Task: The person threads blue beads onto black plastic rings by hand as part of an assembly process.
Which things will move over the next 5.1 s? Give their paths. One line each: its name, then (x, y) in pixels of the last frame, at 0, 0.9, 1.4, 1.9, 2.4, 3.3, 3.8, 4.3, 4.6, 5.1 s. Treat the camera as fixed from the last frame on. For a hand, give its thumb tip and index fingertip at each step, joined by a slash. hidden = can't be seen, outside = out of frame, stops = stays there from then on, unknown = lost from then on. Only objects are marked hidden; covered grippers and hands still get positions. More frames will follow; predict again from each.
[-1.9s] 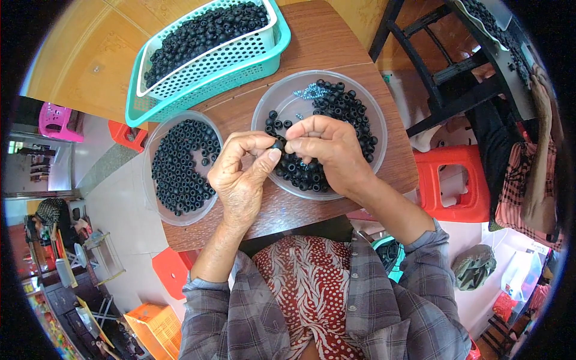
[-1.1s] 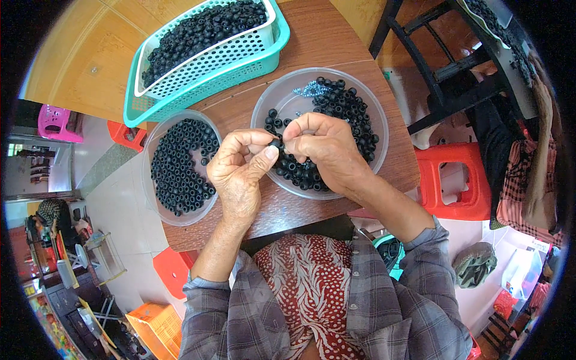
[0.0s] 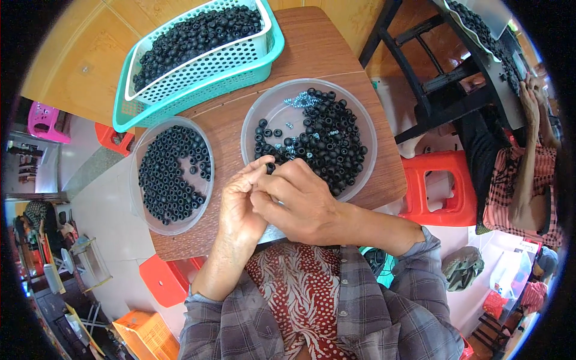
black plastic ring: (270, 167) (262, 171) (262, 169) (275, 163) (277, 167) (268, 143) (271, 145) (272, 158) (282, 163) (282, 166)
left hand: (257, 166)/(265, 157) (248, 172)/(258, 163) (251, 170)/(258, 160) (264, 167)/(268, 156) (265, 163)/(269, 156) (258, 150)/(258, 143) (258, 152)/(259, 144) (262, 165)/(260, 152) (272, 171)/(271, 157) (277, 173)/(271, 159)
right hand: (273, 209)/(264, 197) (304, 112)/(303, 108) (295, 117)/(294, 113) (281, 155)/(280, 151) (289, 171)/(283, 160) (268, 170)/(269, 161) (265, 175)/(266, 165) (294, 170)/(292, 165) (293, 162)/(289, 151) (291, 168)/(288, 159)

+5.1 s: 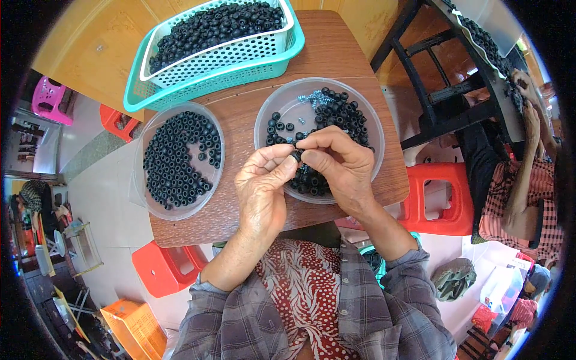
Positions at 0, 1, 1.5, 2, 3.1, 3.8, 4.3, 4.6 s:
black plastic ring: hidden hidden hidden hidden hidden (292, 155) (284, 168) (286, 177)
left hand: (291, 162)/(286, 149) (285, 165)/(283, 154) (287, 164)/(285, 154) (285, 163)/(282, 157) (221, 104)/(220, 86) (290, 161)/(284, 145) (279, 172)/(277, 156) (279, 181)/(279, 168)
right hand: (305, 159)/(303, 149) (302, 168)/(304, 150) (302, 165)/(304, 148) (295, 169)/(296, 149) (290, 130)/(293, 125) (301, 161)/(299, 148) (297, 179)/(297, 166) (322, 147)/(319, 139)

